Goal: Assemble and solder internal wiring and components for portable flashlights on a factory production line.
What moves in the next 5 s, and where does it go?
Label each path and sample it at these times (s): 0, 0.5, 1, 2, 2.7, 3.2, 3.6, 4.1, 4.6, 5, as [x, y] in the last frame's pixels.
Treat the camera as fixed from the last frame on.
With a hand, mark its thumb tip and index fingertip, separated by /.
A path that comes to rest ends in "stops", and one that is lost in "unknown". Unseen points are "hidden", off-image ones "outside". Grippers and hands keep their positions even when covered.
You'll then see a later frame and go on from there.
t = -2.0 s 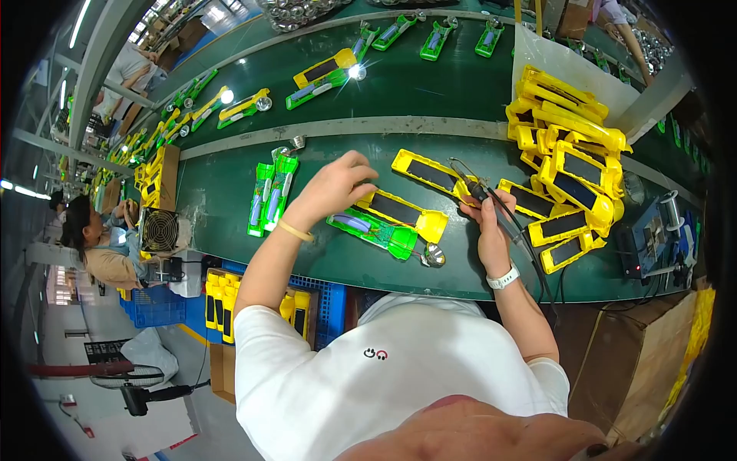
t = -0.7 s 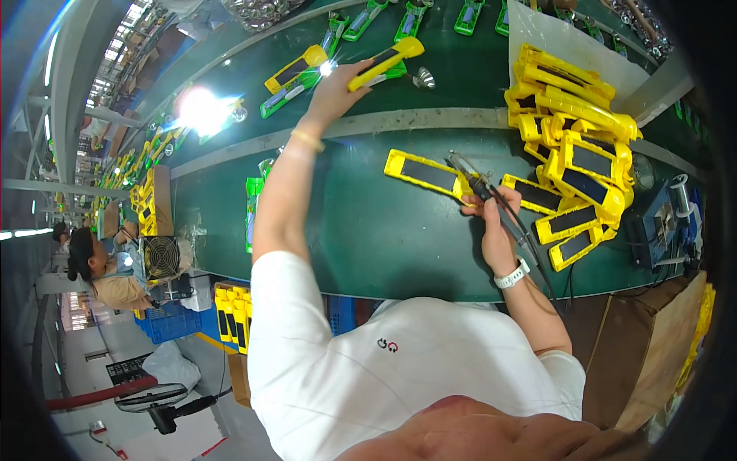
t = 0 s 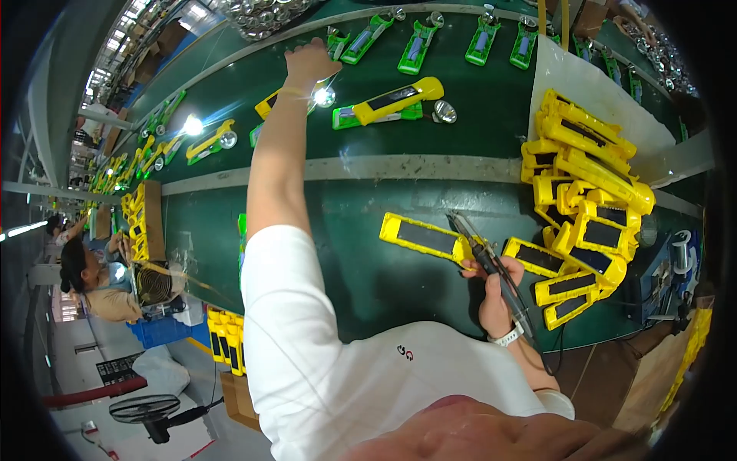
soldering iron: [495, 271] [496, 271] [493, 265] [497, 320] [503, 320] [505, 319] [502, 323] [498, 323] [506, 320] [533, 316]
yellow flashlight cover: [425, 237] [424, 239] [414, 255] stops
green flashlight body: [335, 46] [337, 23] [414, 286] [410, 280] [411, 284] [409, 282] [412, 284] [412, 285] [414, 288] [416, 290]
left hand: [335, 68]/[315, 51] [343, 54]/[320, 32] [386, 290]/[400, 270] [408, 289]/[410, 285] [409, 288]/[412, 285] [389, 305]/[382, 300] [402, 294]/[412, 293] [400, 298]/[412, 294] [401, 298]/[411, 294] [431, 273]/[425, 267]
right hand: [492, 279]/[493, 262] [489, 273]/[490, 260] [489, 262]/[486, 252] [476, 314]/[490, 310] [487, 316]/[500, 308] [491, 312]/[503, 306] [487, 316]/[499, 310] [476, 316]/[490, 312] [495, 312]/[505, 306] [534, 310]/[538, 304]

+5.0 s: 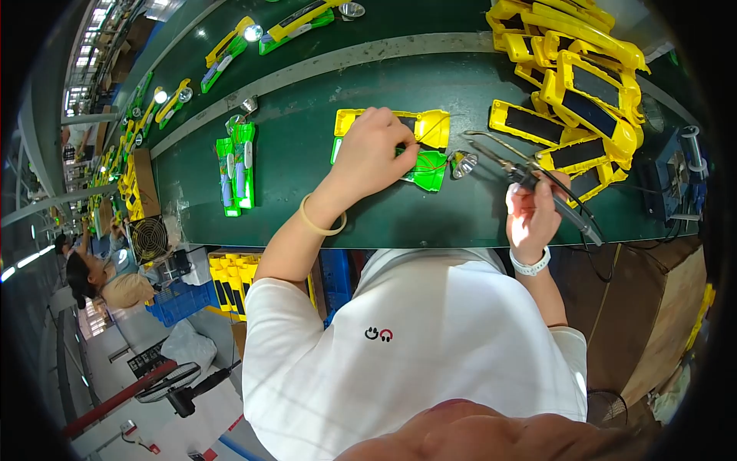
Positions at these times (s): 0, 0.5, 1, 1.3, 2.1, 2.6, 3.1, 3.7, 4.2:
soldering iron: [541, 190] [545, 166] [517, 148] [505, 139] [520, 131] [492, 113] [495, 125] [497, 126] [456, 145]
yellow flashlight cover: [394, 124] [393, 123] [394, 134] [393, 134] [395, 134] [395, 130] [403, 142] [411, 147] [391, 139]
green flashlight body: [394, 163] [383, 159] [373, 168] stops
left hand: [412, 149]/[404, 143] [406, 140]/[403, 135] [407, 143]/[408, 141] [405, 143]/[405, 141] [406, 143]/[404, 140] [408, 137]/[405, 136] [416, 153]/[413, 150] [383, 143]/[375, 128] [359, 143]/[360, 143]
right hand: [540, 182]/[544, 177] [542, 156]/[544, 154] [493, 142]/[508, 136] [479, 140]/[495, 130] [497, 127]/[510, 121] [470, 102]/[478, 95] [478, 119]/[485, 108] [478, 120]/[488, 113] [437, 144]/[453, 133]

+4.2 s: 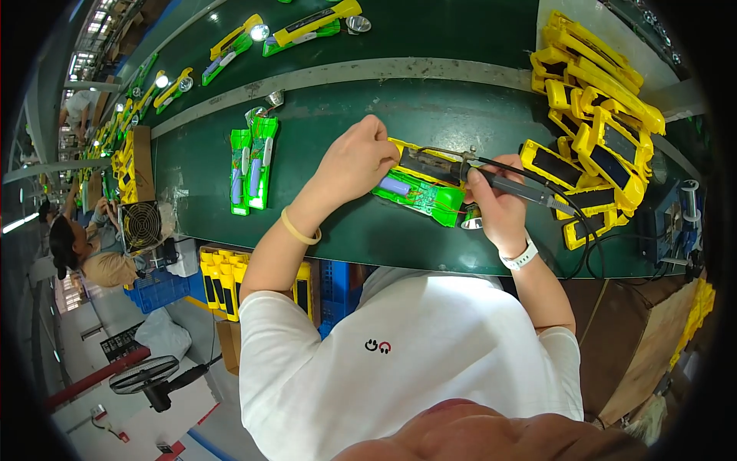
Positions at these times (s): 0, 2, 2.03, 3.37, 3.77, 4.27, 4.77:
soldering iron: [489, 179] [573, 217] [575, 216] [562, 233] [614, 256] [597, 233] [542, 242]
yellow flashlight cover: [424, 161] [435, 192] [434, 201] [390, 15] stops
green flashlight body: [412, 194] [418, 219] [419, 221] [369, 31] stops
yellow flashlight cover: [556, 168] [556, 168] [556, 168] [556, 168] [562, 170] [435, 155] [435, 155]
green flashlight body: outside outside outside outside [534, 227] [431, 194] [431, 195]
left hand: [391, 160]/[391, 160] [396, 203]/[408, 183] [394, 209]/[412, 190] [328, 8]/outside [499, 217]/[528, 199] [405, 243]/[407, 214] [425, 204]/[429, 192]
right hand: [472, 175]/[488, 166] [582, 215]/[576, 205] [582, 213]/[576, 204] [553, 227]/[563, 220] [612, 270]/[621, 247] [594, 256]/[608, 235] [535, 235]/[542, 224]

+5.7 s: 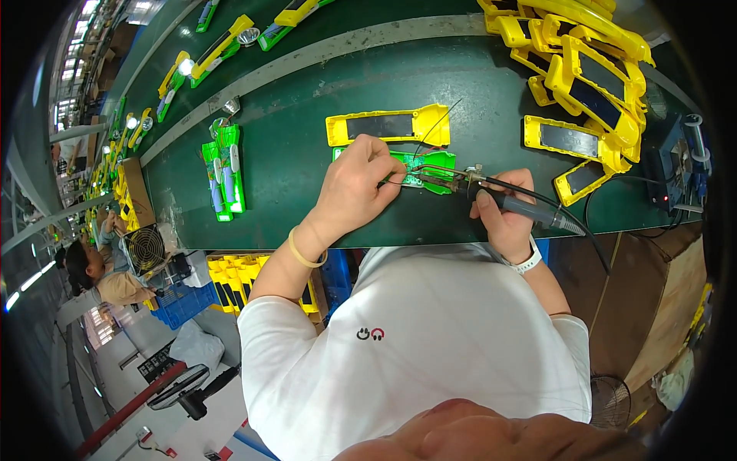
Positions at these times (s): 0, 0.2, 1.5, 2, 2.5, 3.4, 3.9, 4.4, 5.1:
soldering iron: [507, 201] [515, 200] [513, 202] [511, 202] [549, 189] [521, 137] [500, 149] [516, 141] [492, 122]
yellow flashlight cover: [387, 127] [387, 127] [387, 127] [387, 127] [387, 127] [378, 132] [381, 135] [385, 132] [399, 136]
green flashlight body: [395, 168] [395, 169] [394, 170] [394, 169] [358, 176] stops
left hand: [395, 181]/[396, 172] [394, 180]/[396, 173] [387, 191]/[399, 181] [385, 191]/[400, 184] [415, 168]/[411, 131] [392, 144]/[391, 140] [391, 146]/[389, 143] [391, 144]/[390, 141] [406, 153]/[400, 146]
right hand: [475, 195]/[494, 186] [488, 195]/[504, 186] [492, 197]/[506, 189] [484, 197]/[498, 188] [545, 180]/[551, 170] [497, 132]/[507, 126] [470, 149]/[484, 138] [489, 137]/[501, 126] [481, 119]/[485, 110]

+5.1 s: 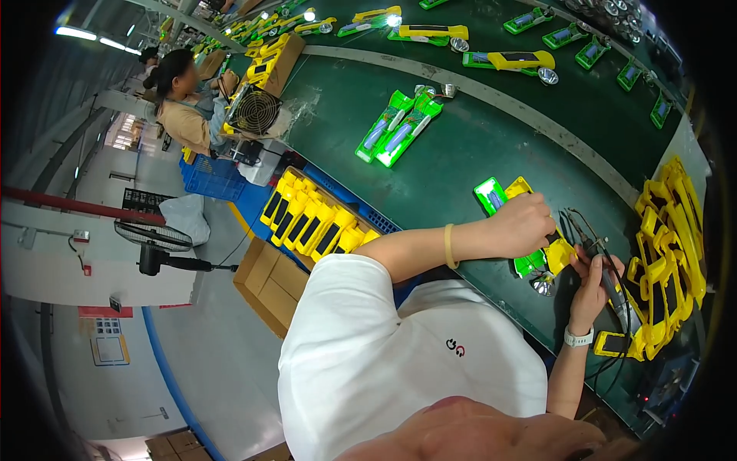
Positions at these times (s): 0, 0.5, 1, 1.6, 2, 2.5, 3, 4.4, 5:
soldering iron: [601, 267] [598, 267] [571, 258] [578, 262] [609, 319] [569, 255] [581, 275] [613, 349] [607, 321]
yellow flashlight cover: [629, 315] [629, 315] [629, 315] [629, 315] [629, 315] [629, 315] [629, 315] [607, 270] [587, 231]
left hand: [544, 240]/[545, 233] [523, 203]/[524, 201] [516, 199]/[519, 194] [515, 197]/[517, 193] [514, 195]/[516, 191] [515, 195]/[516, 190] [518, 198]/[519, 193] [548, 214]/[554, 207] [547, 199]/[550, 192]
right hand: [599, 260]/[603, 257] [589, 257]/[599, 256] [558, 244]/[572, 246] [569, 251]/[581, 251] [607, 302]/[613, 300] [555, 240]/[566, 244] [572, 261]/[582, 264] [605, 351]/[618, 333] [601, 316]/[610, 301]

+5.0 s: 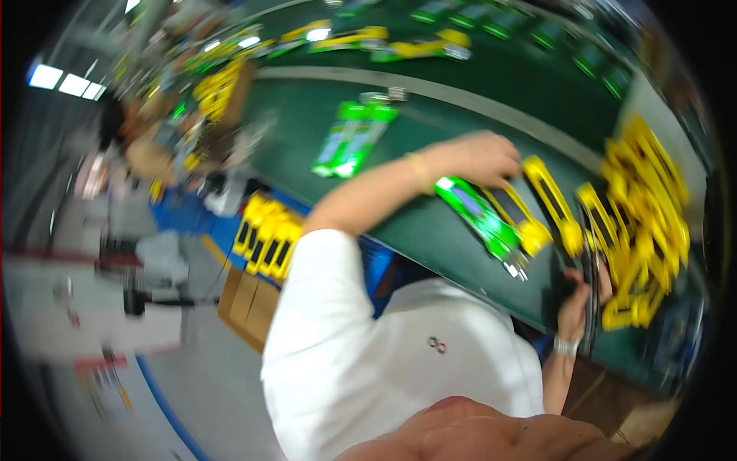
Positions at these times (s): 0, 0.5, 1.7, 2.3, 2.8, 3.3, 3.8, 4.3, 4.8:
soldering iron: [592, 288] [593, 251] [597, 253] [561, 279] [580, 245] [605, 264] [566, 272] [579, 225] [584, 252]
yellow flashlight cover: [512, 213] [499, 219] [532, 73] stops
green flashlight body: [478, 218] [485, 229] [518, 80] stops
yellow flashlight cover: [553, 205] [554, 197] [514, 232] [510, 220] [510, 197] [514, 197] [516, 196] [509, 194] [501, 196]
green flashlight body: [365, 141] [365, 141] [365, 141] [372, 141] [490, 221] [491, 217] [493, 217] [478, 211] [478, 211]
left hand: [505, 184]/[507, 176] [464, 220]/[477, 203] [485, 224]/[502, 212] [367, 164]/[358, 146] [461, 224]/[471, 200] [525, 227]/[537, 214] [514, 218]/[515, 214] [509, 208]/[511, 203] [504, 210]/[504, 206]
right hand: [585, 285]/[591, 267] [589, 255]/[596, 238] [598, 256]/[601, 244] [566, 292]/[569, 269] [584, 236]/[578, 223] [609, 262]/[607, 247] [566, 270]/[566, 252] [577, 217]/[578, 205] [571, 243]/[583, 241]

